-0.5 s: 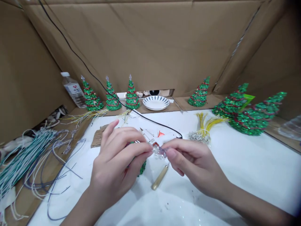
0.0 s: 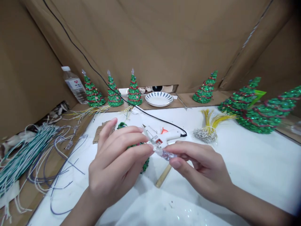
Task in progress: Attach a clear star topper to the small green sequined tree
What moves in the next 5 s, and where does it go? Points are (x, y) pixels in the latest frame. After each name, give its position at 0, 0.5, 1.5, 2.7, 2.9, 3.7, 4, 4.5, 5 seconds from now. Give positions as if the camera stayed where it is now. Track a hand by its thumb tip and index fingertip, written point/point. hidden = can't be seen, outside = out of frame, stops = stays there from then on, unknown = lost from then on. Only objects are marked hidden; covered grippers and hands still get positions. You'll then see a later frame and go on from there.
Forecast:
clear star topper: (164, 154) (163, 155) (161, 154) (157, 152) (159, 152) (156, 155) (155, 153) (154, 157) (157, 155)
left hand: (143, 147)/(151, 153) (152, 152)/(154, 151) (150, 151)/(154, 152) (147, 150)/(152, 152) (147, 150)/(151, 152) (146, 152)/(150, 161) (147, 153)/(151, 159) (144, 151)/(150, 160) (146, 153)/(152, 157)
right hand: (168, 159)/(163, 155) (169, 159)/(161, 157) (166, 160)/(160, 154) (163, 153)/(155, 160) (161, 159)/(154, 154) (159, 162)/(153, 154) (158, 162)/(153, 154) (158, 163)/(150, 157) (159, 161)/(156, 154)

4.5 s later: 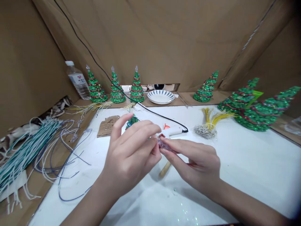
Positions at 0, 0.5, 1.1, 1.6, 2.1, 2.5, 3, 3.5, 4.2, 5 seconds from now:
clear star topper: (163, 145) (165, 143) (163, 145) (163, 141) (158, 136) (149, 150) (127, 164) (122, 165) (131, 148) (131, 155)
white hot glue gun: (165, 132) (165, 132) (165, 132) (165, 132) (165, 132) (165, 132) (162, 133) (167, 127) (207, 154) (201, 156)
left hand: (153, 140)/(160, 147) (155, 141)/(162, 144) (153, 138)/(157, 142) (150, 139)/(155, 142) (155, 146)/(158, 122) (146, 157)/(151, 124) (132, 159)/(123, 133) (130, 174)/(120, 154) (133, 159)/(123, 146) (131, 165)/(113, 157)
right hand: (165, 152)/(159, 144) (166, 149)/(165, 142) (166, 151)/(162, 143) (165, 146)/(161, 141) (164, 144)/(156, 161) (163, 148)/(152, 167) (178, 134)/(162, 127) (180, 127)/(169, 122) (185, 149)/(175, 144) (179, 152)/(170, 145)

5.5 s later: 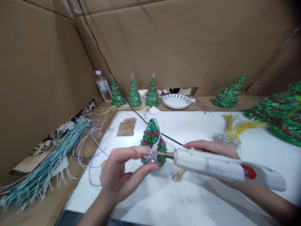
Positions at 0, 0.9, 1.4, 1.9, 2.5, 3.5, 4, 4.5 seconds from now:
left hand: (150, 166)/(137, 157) (152, 166)/(139, 160) (153, 166)/(139, 160) (153, 167)/(139, 161) stops

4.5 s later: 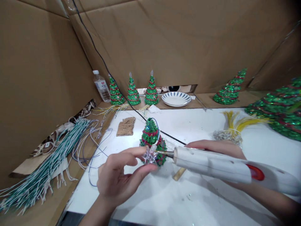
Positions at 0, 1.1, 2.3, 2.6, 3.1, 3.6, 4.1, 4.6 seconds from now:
left hand: (147, 161)/(137, 164) (150, 163)/(137, 163) (150, 164)/(137, 160) (150, 167)/(137, 162) (149, 166)/(136, 161) (148, 166)/(141, 162) (148, 164)/(142, 157) (148, 165)/(145, 157)
right hand: (196, 157)/(189, 152) (199, 159)/(189, 153) (201, 160)/(190, 155) (200, 158)/(192, 155) (200, 158)/(191, 155) (202, 158)/(193, 156) (202, 160)/(192, 157) (200, 158)/(190, 158)

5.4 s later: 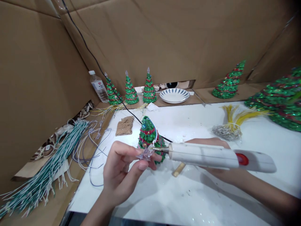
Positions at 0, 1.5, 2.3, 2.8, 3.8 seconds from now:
left hand: (144, 164)/(139, 157) (140, 159)/(139, 154) (139, 158)/(138, 153) stops

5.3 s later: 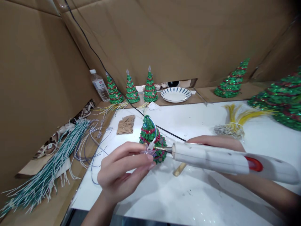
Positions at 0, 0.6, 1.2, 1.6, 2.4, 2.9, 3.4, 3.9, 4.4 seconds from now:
white hot glue gun: (223, 160) (227, 167) (225, 166) stops
left hand: (148, 163)/(154, 159) (149, 160)/(156, 161) (145, 155)/(150, 160) (143, 153)/(150, 156) (149, 156)/(155, 163) (148, 157)/(155, 164) (148, 156)/(154, 161) (145, 153)/(151, 156) (144, 152)/(147, 152)
right hand: (198, 155)/(190, 152) (202, 152)/(190, 144) (205, 155)/(192, 145) (204, 155)/(192, 145) (203, 156)/(193, 145) (204, 154)/(193, 147) stops

